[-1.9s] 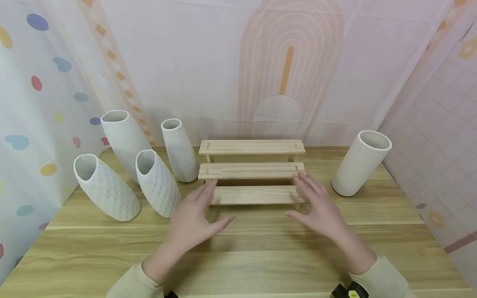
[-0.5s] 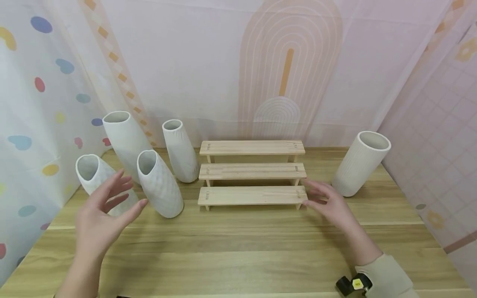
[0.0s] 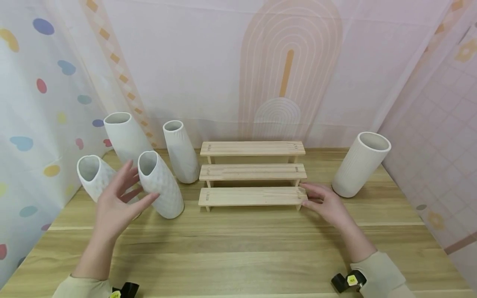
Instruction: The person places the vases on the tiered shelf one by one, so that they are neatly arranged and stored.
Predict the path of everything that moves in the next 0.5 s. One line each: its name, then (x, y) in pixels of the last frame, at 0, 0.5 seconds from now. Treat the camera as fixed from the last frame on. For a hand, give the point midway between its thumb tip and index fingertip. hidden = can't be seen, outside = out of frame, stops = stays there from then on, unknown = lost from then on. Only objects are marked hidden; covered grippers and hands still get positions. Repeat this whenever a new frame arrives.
left hand: (135, 178) (144, 171)

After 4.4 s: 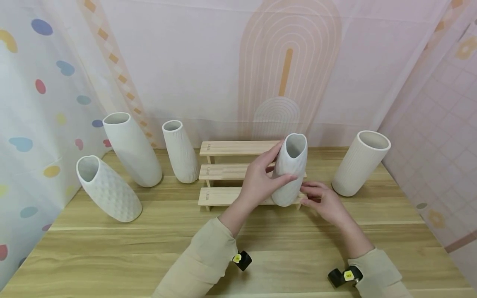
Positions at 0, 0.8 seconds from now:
left hand: (279, 158) (233, 174)

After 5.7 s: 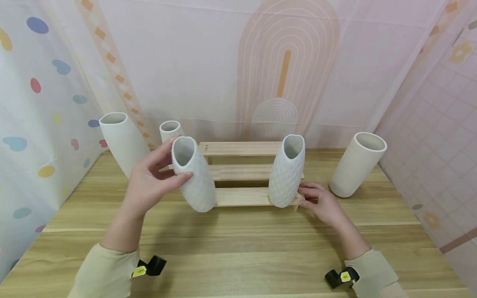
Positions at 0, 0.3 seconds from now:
white diamond-textured vase: (194, 175) (210, 174)
left hand: (175, 157) (193, 155)

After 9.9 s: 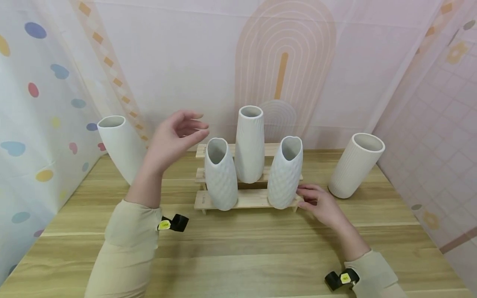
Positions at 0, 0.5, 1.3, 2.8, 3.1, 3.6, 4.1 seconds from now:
tall smooth white vase: (125, 151) (125, 151) (125, 151) (128, 153) (128, 154) (125, 146) (148, 121)
left hand: (195, 125) (162, 143) (88, 150) (116, 142) (116, 143) (113, 135) (137, 109)

